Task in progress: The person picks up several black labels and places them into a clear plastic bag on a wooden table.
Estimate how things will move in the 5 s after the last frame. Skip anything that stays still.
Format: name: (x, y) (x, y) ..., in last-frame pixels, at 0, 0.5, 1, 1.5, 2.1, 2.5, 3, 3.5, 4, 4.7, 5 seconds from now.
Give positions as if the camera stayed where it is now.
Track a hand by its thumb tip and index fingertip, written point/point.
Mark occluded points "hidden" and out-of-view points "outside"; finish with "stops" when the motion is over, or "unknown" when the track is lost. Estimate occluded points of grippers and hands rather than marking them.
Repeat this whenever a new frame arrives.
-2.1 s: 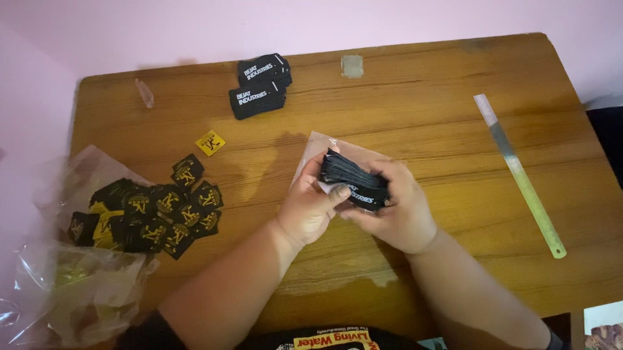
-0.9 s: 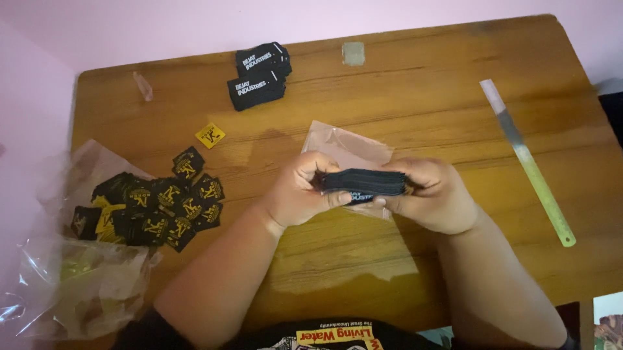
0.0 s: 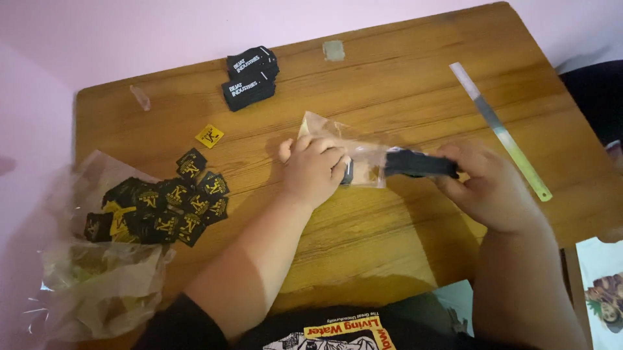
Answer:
stack of black labels: (421, 163) (398, 159) (376, 149) (371, 149) (357, 149) (347, 146) (346, 149) (334, 149) (333, 153) (338, 163) (332, 164)
clear plastic bag: (349, 152) (340, 150) (333, 152) (334, 154) (332, 154) (335, 152) (343, 146) (332, 145) (330, 147) (336, 155) (335, 156)
left hand: (343, 158)/(346, 156) (346, 158)/(345, 152) (345, 157)/(346, 136) (357, 182)/(341, 131) (360, 181)/(338, 126) (293, 136)/(296, 112) (347, 203)/(329, 128) (311, 134)/(299, 131) (348, 171)/(300, 120) (334, 210)/(331, 137) (334, 207)/(319, 124)
right hand: (433, 174)/(432, 156) (409, 158)/(416, 150) (385, 147)/(395, 142) (382, 151)/(393, 142) (362, 147)/(378, 142) (369, 149)/(371, 138) (350, 168)/(355, 152) (347, 172)/(354, 156) (356, 154)/(348, 143) (356, 179)/(339, 146) (357, 179)/(337, 160)

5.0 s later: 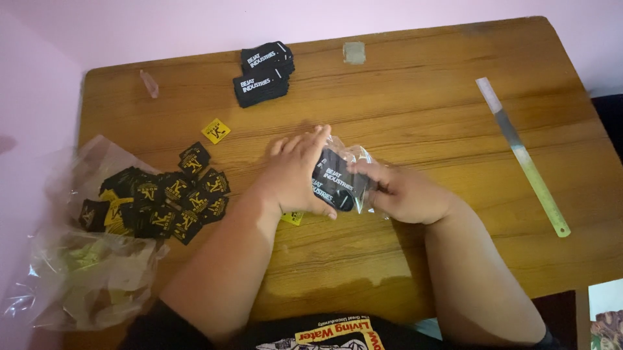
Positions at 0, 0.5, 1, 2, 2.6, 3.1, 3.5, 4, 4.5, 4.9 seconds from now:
stack of black labels: (340, 175) (342, 169) (343, 172) (349, 157) (363, 151) (360, 157) (352, 167) (353, 163) (361, 157) (367, 160)
clear plastic bag: (345, 175) (350, 170) (352, 171) (354, 155) (380, 143) (374, 147) (365, 160) (359, 146) (370, 141) (377, 137)
left hand: (337, 221)/(330, 130) (341, 179)/(316, 129) (334, 159)/(322, 151) (336, 149)/(339, 134) (333, 169)/(326, 127) (342, 170)/(337, 146) (351, 201)/(346, 150) (345, 180)/(337, 143) (352, 177)/(339, 159) (340, 178)/(344, 160)
right hand: (365, 194)/(346, 171) (384, 184)/(383, 170) (366, 186)/(371, 178) (421, 180)/(411, 132) (352, 167)/(368, 149) (360, 178)/(374, 147) (359, 180)/(366, 147) (363, 184)/(367, 137) (365, 175)/(373, 126) (367, 170)/(380, 129)

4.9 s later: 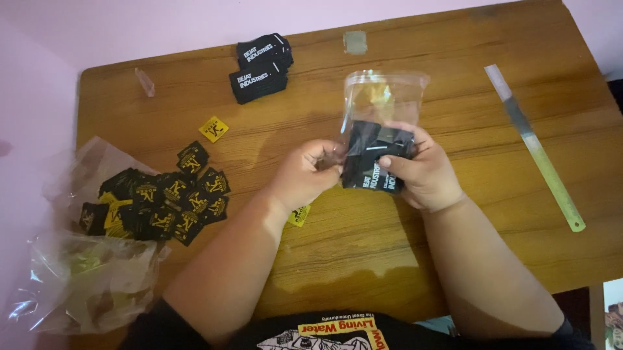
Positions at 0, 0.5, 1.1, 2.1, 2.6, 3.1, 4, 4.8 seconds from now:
stack of black labels: (370, 156) (371, 158) (365, 151) (348, 175) stops
clear plastic bag: (381, 132) (368, 140) (386, 126) (349, 166) (361, 166) (356, 165) (380, 162) (380, 162)
stack of black labels: (259, 83) (259, 83) (259, 83) (259, 83) (269, 84) (270, 88) (403, 142) (370, 220)
left hand: (343, 175)/(346, 156) (341, 168)/(348, 156) (335, 146)/(317, 123) (274, 135)/(243, 94) (268, 112)/(253, 95) (264, 114)/(244, 91) (374, 164)/(379, 126) (377, 240)/(385, 209)
right hand: (371, 167)/(383, 124) (371, 174)/(370, 150) (412, 128)/(400, 133) (391, 131)/(389, 149) (390, 137)/(409, 157) (385, 136)/(384, 144) (418, 155)/(416, 97) (384, 223)/(372, 193)

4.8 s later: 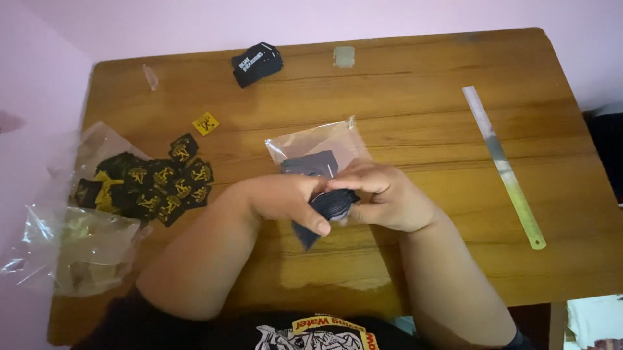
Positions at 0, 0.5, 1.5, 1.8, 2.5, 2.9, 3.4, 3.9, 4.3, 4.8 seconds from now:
stack of black labels: (311, 165) (311, 165) (311, 165) (311, 165) (314, 181) (314, 183) (319, 185) (319, 184) (322, 183) (316, 184)
clear plastic bag: (316, 154) (316, 154) (316, 154) (318, 164) (321, 173) (320, 175) (325, 176) (323, 177) (324, 179) (316, 175)
stack of black labels: (326, 214) (339, 200) (386, 136) (379, 145) (384, 156) (378, 166) (382, 177) (382, 170) (377, 160) (370, 165)
left hand: (332, 233)/(347, 208) (349, 198)/(363, 193) (317, 131)/(308, 116) (317, 146)/(316, 131) (322, 153)/(325, 153) (314, 147)/(319, 134) (328, 163)/(329, 156) (324, 155)/(325, 157) (326, 162)/(327, 161) (328, 160)/(330, 148)
right hand: (336, 217)/(324, 187) (345, 203)/(335, 161) (401, 142)/(405, 126) (390, 146)/(394, 141) (397, 151)/(395, 141) (388, 159)/(386, 145) (393, 168)/(388, 158) (393, 161)/(392, 152) (387, 153)/(392, 140) (380, 162)/(380, 143)

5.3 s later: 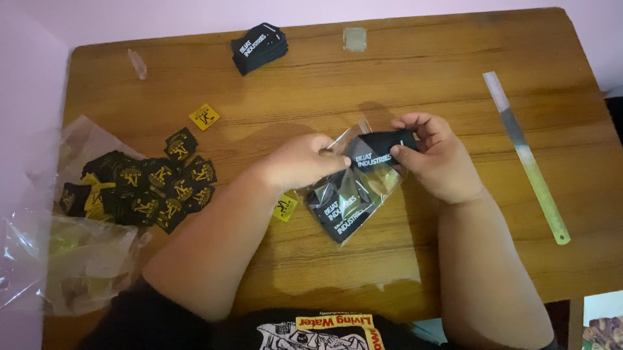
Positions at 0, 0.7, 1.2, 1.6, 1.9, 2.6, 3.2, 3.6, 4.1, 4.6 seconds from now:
stack of black labels: (337, 201) (336, 208) (335, 207) (337, 212) (336, 213) (336, 216) (335, 216) (335, 215) (335, 213) (337, 219)
clear plastic bag: (352, 189) (348, 195) (344, 197) (344, 205) (344, 206) (344, 209) (343, 209) (348, 203) stops
stack of black labels: (382, 151) (371, 164) (376, 169) (378, 171) (378, 170) (379, 177) (383, 178) (394, 175) (399, 173) (388, 179)
left hand: (356, 168)/(341, 158) (355, 187)/(349, 147) (357, 193)/(352, 135) (366, 200)/(373, 146) (367, 191)/(367, 156) (365, 194)/(364, 171) (368, 199)/(370, 155) (358, 200)/(354, 167) (345, 162)/(350, 158) (355, 157)/(359, 158)
right hand: (393, 150)/(404, 119) (378, 166)/(385, 134) (380, 181)/(383, 154) (383, 180)/(385, 152) (381, 175)/(387, 151) (378, 191)/(368, 156) (390, 195)/(387, 168) (387, 191)/(388, 168) (407, 175)/(408, 160) (398, 180)/(401, 168)

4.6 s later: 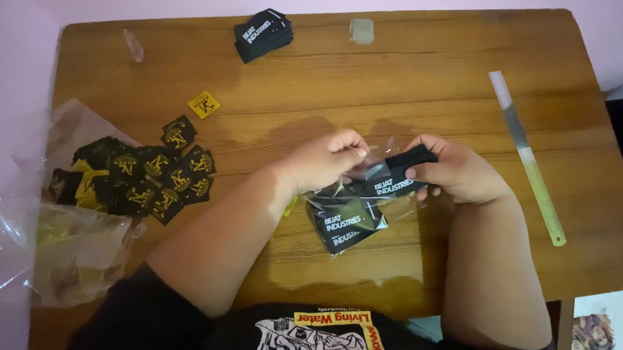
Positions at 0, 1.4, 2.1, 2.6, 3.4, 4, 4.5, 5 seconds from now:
stack of black labels: (341, 215) (335, 219) (336, 220) (336, 222) (339, 227) (339, 221) (335, 210) (336, 217)
stack of black labels: (392, 176) (374, 158) (368, 162) (363, 162) (365, 170) (368, 167) (366, 166) (364, 171)
left hand: (362, 152)/(366, 153) (367, 198)/(362, 149) (373, 192)/(369, 151) (370, 192)/(364, 140) (366, 211)/(359, 156) (368, 191)/(368, 141) (358, 183)/(358, 146) (373, 200)/(365, 136)
right hand: (403, 177)/(406, 165) (381, 151)/(389, 143) (363, 168)/(371, 152) (372, 166)/(378, 146) (378, 167)/(386, 168) (384, 168)/(387, 166) (385, 170)/(387, 169) (377, 172)/(379, 167)

